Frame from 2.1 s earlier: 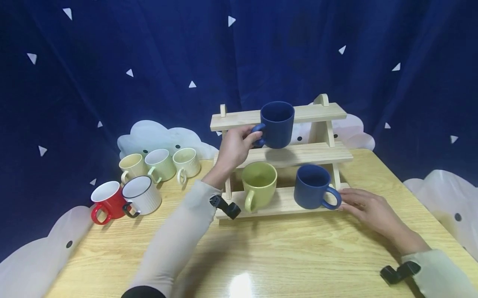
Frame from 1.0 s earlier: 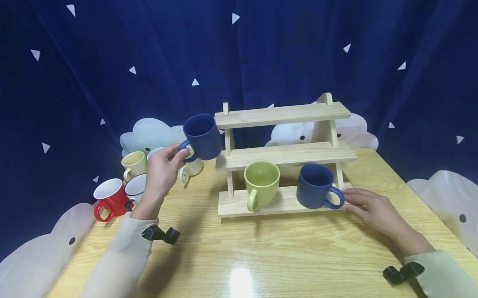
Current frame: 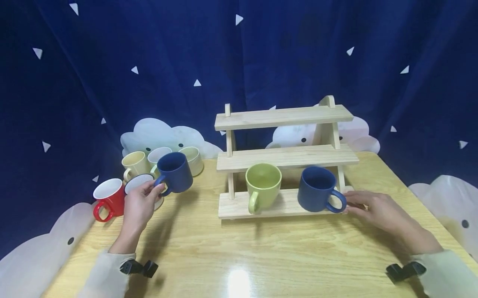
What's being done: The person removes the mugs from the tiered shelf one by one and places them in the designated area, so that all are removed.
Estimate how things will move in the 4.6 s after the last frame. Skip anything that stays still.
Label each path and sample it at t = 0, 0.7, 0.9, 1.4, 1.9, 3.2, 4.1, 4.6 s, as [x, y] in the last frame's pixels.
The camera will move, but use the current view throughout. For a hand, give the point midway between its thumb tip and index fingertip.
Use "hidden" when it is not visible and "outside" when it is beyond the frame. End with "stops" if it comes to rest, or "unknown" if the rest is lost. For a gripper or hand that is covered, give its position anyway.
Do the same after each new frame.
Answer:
dark blue mug: [176, 172] [173, 191] stops
large yellow-green mug: [264, 186] [264, 186] [264, 186] [264, 186] [264, 186] [264, 186] [265, 187] [255, 191]
left hand: [165, 186] [169, 202] [169, 203] [170, 203] [168, 198] [248, 206] [252, 200] [236, 199]

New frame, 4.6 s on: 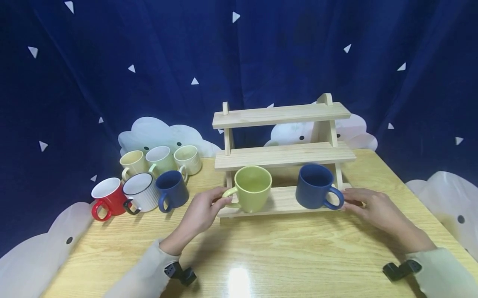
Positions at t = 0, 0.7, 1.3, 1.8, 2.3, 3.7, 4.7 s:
large yellow-green mug: [253, 189] [215, 198] [169, 200] [132, 209] [111, 219] [78, 235] [78, 235]
left hand: [234, 197] [194, 209] [147, 215] [113, 228] [91, 242] [63, 258] [102, 220]

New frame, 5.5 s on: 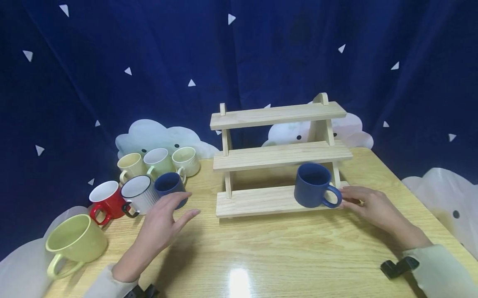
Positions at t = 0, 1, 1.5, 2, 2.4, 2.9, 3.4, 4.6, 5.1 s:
dark blue mug: [313, 185] [313, 185] [313, 185] [313, 181] [310, 181] [301, 182] [295, 182] [275, 191] [250, 197]
left hand: [197, 203] [292, 207] [327, 206] [344, 198] [336, 201] [308, 199] [283, 189] [259, 194] [233, 201]

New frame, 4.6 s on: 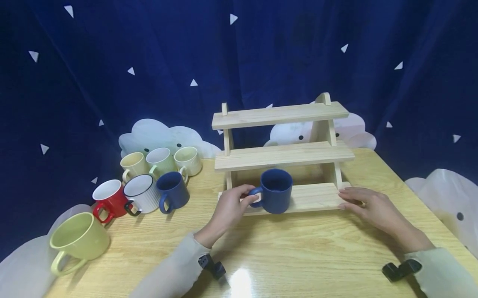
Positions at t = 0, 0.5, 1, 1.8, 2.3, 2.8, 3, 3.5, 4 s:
dark blue mug: [276, 191] [251, 196] [217, 199] [173, 217] [152, 227] [131, 232] [124, 233] [117, 235] [120, 233]
left hand: [260, 194] [234, 200] [199, 208] [156, 231] [134, 244] [117, 250] [113, 251] [104, 254] [107, 253]

